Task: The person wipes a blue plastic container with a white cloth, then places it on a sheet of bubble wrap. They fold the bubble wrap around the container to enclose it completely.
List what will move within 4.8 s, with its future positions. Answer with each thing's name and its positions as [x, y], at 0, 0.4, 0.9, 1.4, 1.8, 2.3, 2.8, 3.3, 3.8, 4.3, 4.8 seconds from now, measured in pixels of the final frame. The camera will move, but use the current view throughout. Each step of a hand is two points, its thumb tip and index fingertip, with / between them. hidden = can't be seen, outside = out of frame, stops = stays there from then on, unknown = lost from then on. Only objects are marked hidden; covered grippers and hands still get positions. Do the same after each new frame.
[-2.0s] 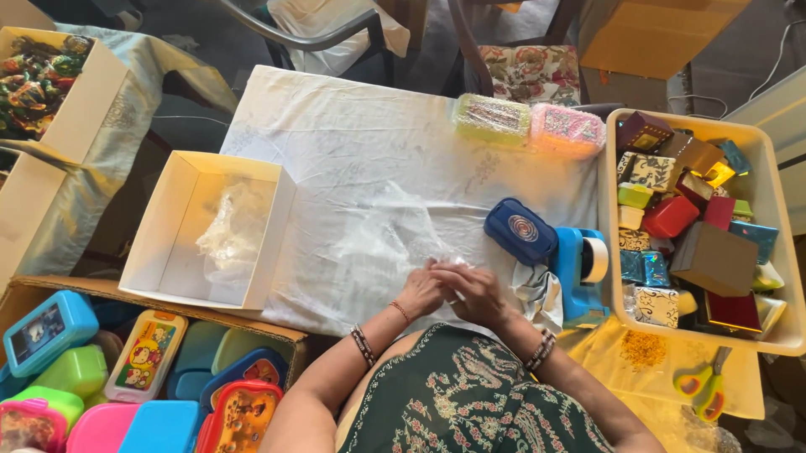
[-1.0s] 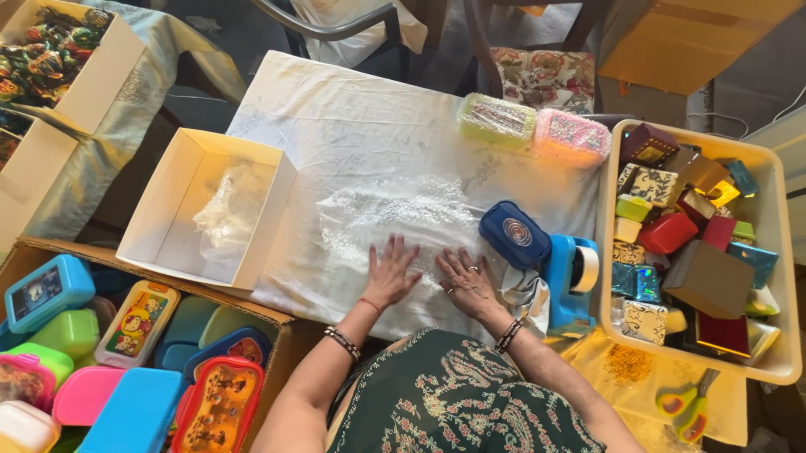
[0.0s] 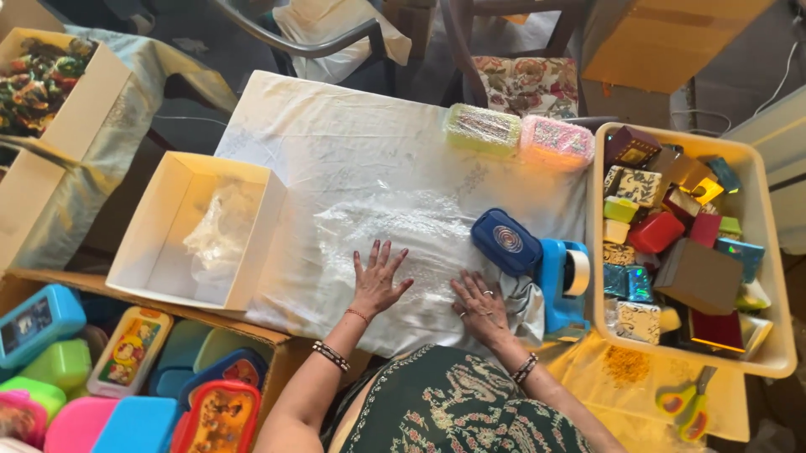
dark blue plastic container: [506, 242] [506, 242] [506, 242] [506, 242] [495, 231] [477, 245] [497, 252] [493, 242] [418, 224] [447, 191] [419, 232]
clear bubble wrap sheet: [401, 242] [393, 239] [394, 246] [390, 247] [398, 244] [393, 245] [398, 245] [416, 244] [416, 249] [410, 247] [420, 254]
left hand: [413, 283]/[405, 251] [412, 290]/[407, 249] [370, 263]/[367, 230] [405, 288]/[406, 254] [406, 286]/[407, 252] [406, 286]/[407, 253] [427, 265]/[423, 225] [447, 267]/[461, 249] [439, 314]/[445, 284] [437, 323]/[450, 308] [436, 322]/[447, 301]
right hand: [451, 304]/[449, 279] [415, 278]/[419, 252] [425, 292]/[430, 264] [431, 284]/[441, 267] [476, 247]/[518, 215] [476, 260]/[496, 232] [495, 268]/[530, 248] [488, 258]/[526, 239] [424, 243]/[438, 215] [443, 211]/[474, 187] [437, 251]/[421, 228]

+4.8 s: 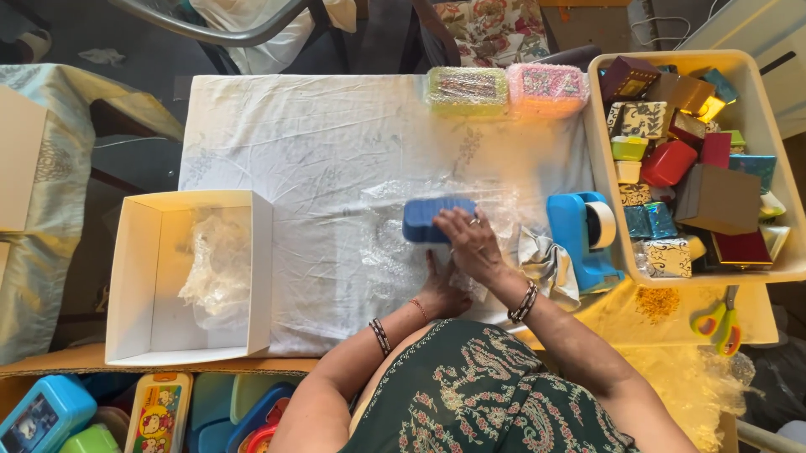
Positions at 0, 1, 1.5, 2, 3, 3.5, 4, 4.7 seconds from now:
clear bubble wrap sheet: [435, 237] [440, 237] [442, 235] [442, 235] [442, 240] [443, 241] [451, 241] [444, 237]
left hand: [469, 300]/[473, 276] [459, 253]/[462, 211] [456, 259]/[463, 210] [456, 260]/[463, 212] [466, 289]/[469, 282] [463, 279]/[469, 277] [451, 258]/[463, 220] [424, 240]/[418, 203]
right hand: [459, 234]/[438, 216] [489, 267]/[475, 255] [499, 265]/[491, 266] [506, 285]/[500, 282] [485, 248]/[488, 247] [501, 245]/[500, 242] [539, 256]/[538, 251] [450, 268]/[448, 217]

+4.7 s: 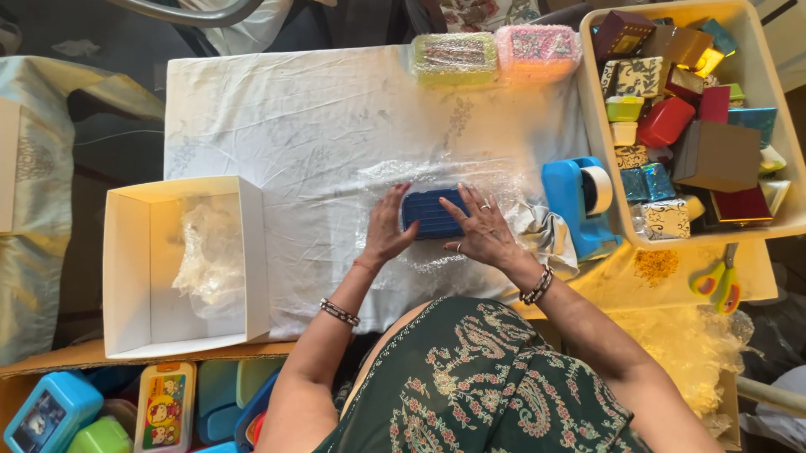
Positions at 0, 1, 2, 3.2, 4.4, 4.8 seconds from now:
clear bubble wrap sheet: [438, 219] [440, 208] [437, 202] stops
left hand: [418, 223]/[409, 185] [423, 224]/[422, 190] [431, 252]/[433, 248] [441, 223]/[430, 226] [443, 241]/[446, 236] [443, 240]/[443, 231]
right hand: [446, 250]/[441, 198] [454, 241]/[462, 190] [449, 248]/[442, 201] [456, 227]/[452, 214] [445, 170]/[449, 142] [443, 174]/[448, 170]

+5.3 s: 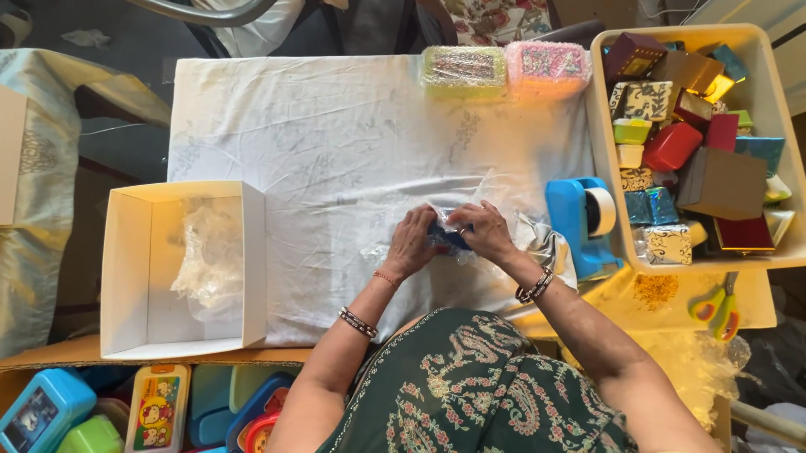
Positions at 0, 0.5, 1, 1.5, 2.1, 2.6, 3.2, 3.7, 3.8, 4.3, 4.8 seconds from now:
left hand: [444, 250]/[436, 215] [436, 247]/[434, 233] [438, 247]/[432, 239] [436, 246]/[435, 229] [427, 252]/[435, 230] [430, 247]/[435, 227] [310, 221]/[307, 210] [451, 255]/[455, 221] [451, 257]/[455, 221] [444, 253]/[458, 224] [438, 246]/[457, 222]
right hand: [456, 226]/[450, 224] [455, 236]/[452, 233] [450, 239]/[453, 238] [458, 246]/[442, 229] [461, 258]/[437, 243] [459, 259]/[440, 249] [464, 261]/[442, 251] [463, 265]/[457, 255] [475, 246]/[468, 241] [499, 204]/[495, 205] [530, 230]/[519, 224]

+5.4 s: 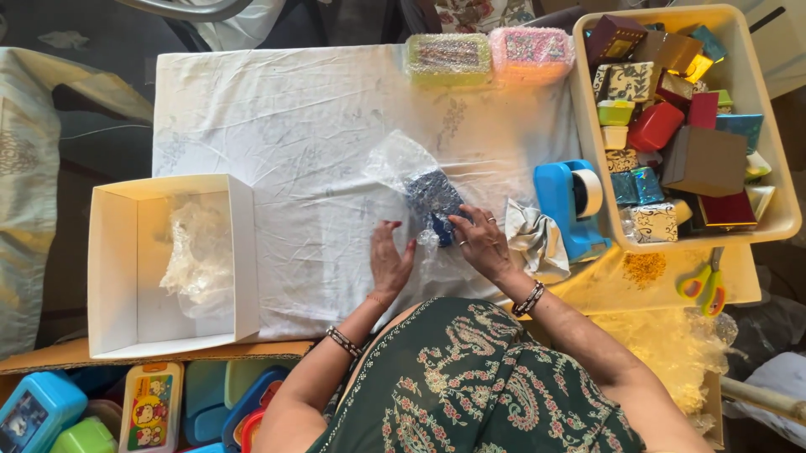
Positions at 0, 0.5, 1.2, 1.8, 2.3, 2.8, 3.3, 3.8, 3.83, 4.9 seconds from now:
clear bubble wrap sheet: [422, 189] [436, 174] [439, 170] [437, 173] [435, 172] [433, 174] [434, 184] [431, 183] [431, 182] [428, 177]
left hand: [412, 238]/[397, 218] [423, 221]/[409, 201] [431, 232]/[433, 217] [437, 240]/[436, 217] [429, 238]/[434, 215] [430, 236]/[433, 214] [380, 236]/[412, 215] [429, 240]/[439, 238] [428, 238]/[438, 234] [438, 224]/[426, 221]
right hand: [457, 231]/[451, 217] [440, 231]/[439, 214] [441, 232]/[438, 214] [441, 219]/[444, 217] [446, 211]/[451, 212] [443, 214]/[457, 204] [445, 215]/[461, 205] [444, 216]/[459, 205] [444, 216]/[458, 205] [451, 231]/[446, 215]

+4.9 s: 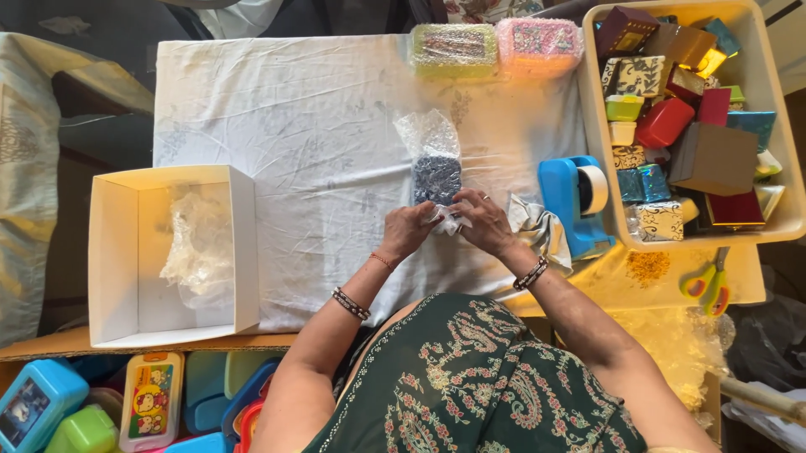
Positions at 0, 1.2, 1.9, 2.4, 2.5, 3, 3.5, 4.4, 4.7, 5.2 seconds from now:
left hand: [443, 219]/[430, 215] [433, 218]/[423, 206] [442, 214]/[405, 175] [443, 219]/[408, 191] [443, 218]/[407, 192] [442, 217]/[409, 193] [442, 217]/[408, 193] [437, 216]/[426, 206] [437, 216]/[421, 204] [438, 213]/[396, 180]
right hand: [456, 225]/[451, 209] [445, 222]/[453, 174] [448, 224]/[454, 178] [441, 235]/[457, 195] [443, 229]/[456, 194] [448, 199]/[455, 200] [448, 199]/[465, 197] [446, 219]/[448, 214] [444, 218]/[454, 200] [444, 221]/[466, 182]

